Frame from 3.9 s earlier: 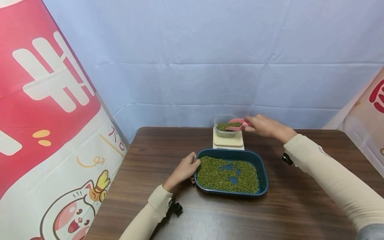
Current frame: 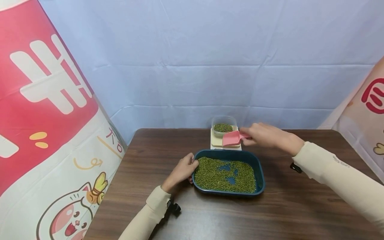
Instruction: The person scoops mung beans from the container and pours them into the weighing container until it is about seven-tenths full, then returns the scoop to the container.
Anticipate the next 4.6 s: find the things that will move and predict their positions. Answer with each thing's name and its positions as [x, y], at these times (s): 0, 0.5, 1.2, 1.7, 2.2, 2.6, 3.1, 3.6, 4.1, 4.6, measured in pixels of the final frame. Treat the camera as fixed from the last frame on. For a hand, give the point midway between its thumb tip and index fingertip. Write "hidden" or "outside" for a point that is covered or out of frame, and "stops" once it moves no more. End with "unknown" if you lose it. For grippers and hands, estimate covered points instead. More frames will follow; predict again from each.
pink plastic scoop: [233, 139] [234, 146] [239, 156] [245, 163] [248, 168] [249, 172] [248, 176] [242, 177] [239, 177] [233, 177]
right hand: [248, 141] [251, 147] [258, 156] [263, 163] [263, 168] [264, 171] [264, 174] [258, 176] [253, 176] [248, 177]

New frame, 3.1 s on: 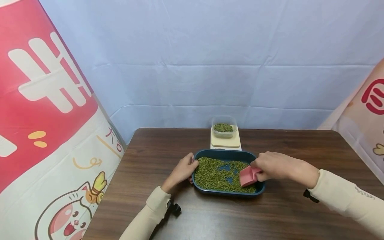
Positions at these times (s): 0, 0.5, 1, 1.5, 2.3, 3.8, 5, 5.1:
pink plastic scoop: [248, 176] [243, 178] [239, 177] [233, 177] [226, 176] [214, 175] [209, 175] [209, 175]
right hand: [264, 175] [258, 177] [254, 177] [248, 178] [240, 176] [228, 175] [223, 175] [224, 175]

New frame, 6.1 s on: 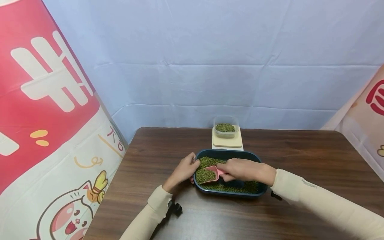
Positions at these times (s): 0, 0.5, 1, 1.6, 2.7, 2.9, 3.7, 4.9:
pink plastic scoop: [209, 174] [213, 171] [219, 168] [224, 162] [230, 145] [231, 143] [236, 132] [239, 126]
right hand: [228, 176] [232, 173] [237, 171] [243, 166] [248, 151] [249, 149] [252, 140] [253, 132]

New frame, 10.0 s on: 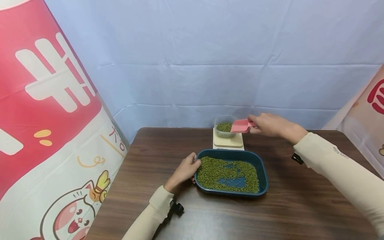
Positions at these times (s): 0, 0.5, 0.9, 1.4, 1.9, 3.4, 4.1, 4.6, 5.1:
pink plastic scoop: [241, 126] [242, 130] [242, 136] [241, 144] [243, 153] [246, 168] [239, 167] [233, 167] [228, 167]
right hand: [254, 129] [256, 133] [257, 139] [258, 147] [262, 154] [259, 168] [251, 166] [245, 167] [242, 167]

